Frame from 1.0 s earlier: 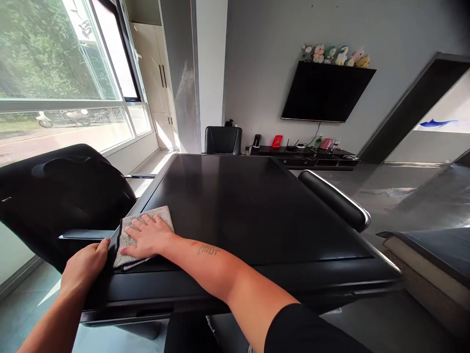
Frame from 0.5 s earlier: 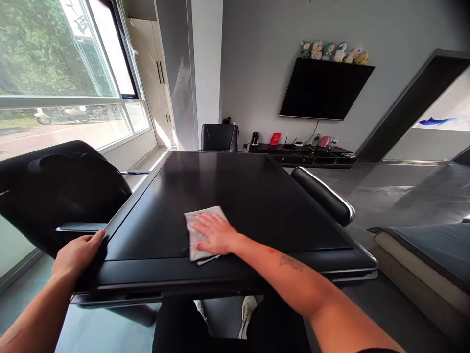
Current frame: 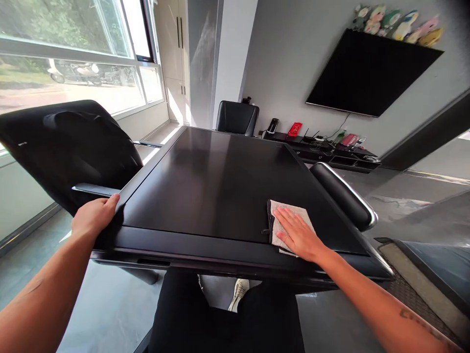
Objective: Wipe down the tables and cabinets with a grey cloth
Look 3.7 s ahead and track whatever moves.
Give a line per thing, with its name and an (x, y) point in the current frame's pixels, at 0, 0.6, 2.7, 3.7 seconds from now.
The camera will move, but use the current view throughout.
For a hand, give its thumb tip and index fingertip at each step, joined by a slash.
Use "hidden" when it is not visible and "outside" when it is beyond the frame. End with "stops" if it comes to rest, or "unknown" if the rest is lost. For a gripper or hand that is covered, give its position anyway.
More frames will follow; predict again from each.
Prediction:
grey cloth: (291, 227) (172, 215) (133, 232) (169, 210)
left hand: (117, 194)/(112, 204) (126, 199)/(118, 208) (100, 191)/(110, 202) (18, 208)/(59, 202)
right hand: (277, 232)/(273, 212) (142, 229)/(154, 203) (104, 258)/(107, 224) (145, 222)/(149, 201)

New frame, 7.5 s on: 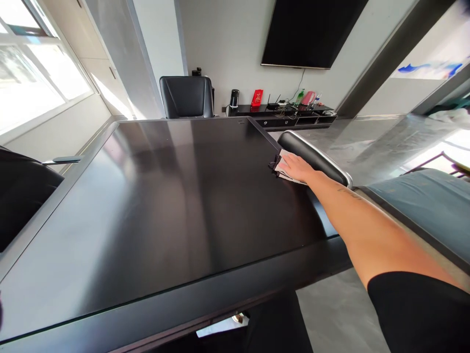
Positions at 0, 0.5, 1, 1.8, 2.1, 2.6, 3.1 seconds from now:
grey cloth: (289, 167) (217, 164) (132, 179) (56, 212) (29, 244) outside outside
right hand: (278, 163)/(281, 156) (203, 166)/(206, 156) (107, 187)/(116, 172) (7, 236)/(25, 218) outside outside outside

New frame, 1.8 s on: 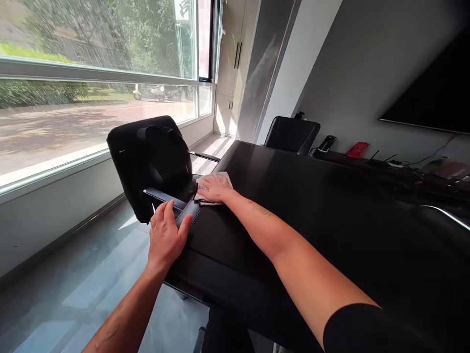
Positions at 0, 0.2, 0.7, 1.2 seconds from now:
grey cloth: (214, 188) (203, 201) (179, 238) (186, 260)
left hand: (188, 214)/(174, 200) (183, 216)/(175, 206) (175, 216)/(174, 211) (199, 220)/(192, 216)
right hand: (197, 191)/(198, 183) (183, 208)/(185, 198) (160, 257)/(157, 241) (177, 296)/(163, 279)

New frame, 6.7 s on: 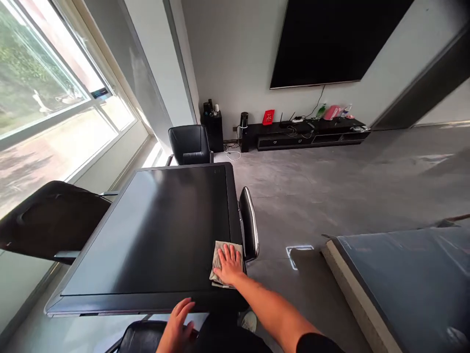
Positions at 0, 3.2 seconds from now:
grey cloth: (227, 264) (218, 174)
left hand: (181, 329)/(189, 312) (216, 170)/(210, 173)
right hand: (218, 272)/(222, 253) (224, 126)/(223, 129)

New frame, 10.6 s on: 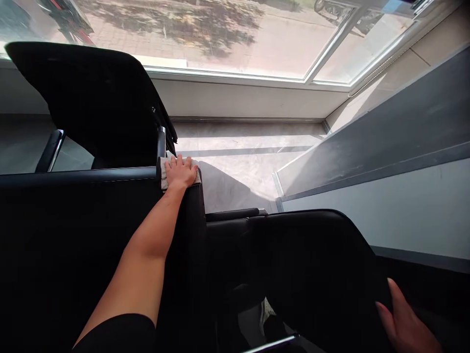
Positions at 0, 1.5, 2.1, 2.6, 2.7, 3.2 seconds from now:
grey cloth: (178, 173) (196, 260) (200, 273) (197, 181) (194, 174) (198, 209)
left hand: (195, 163)/(188, 156) (210, 263)/(202, 242) (214, 274)/(216, 251) (209, 186)/(204, 171) (208, 177)/(202, 163) (213, 211)/(207, 197)
right hand: (376, 297)/(389, 273) (385, 305)/(388, 278) (390, 310)/(391, 281) (382, 306)/(385, 281) (381, 307)/(386, 282) (380, 303)/(383, 278)

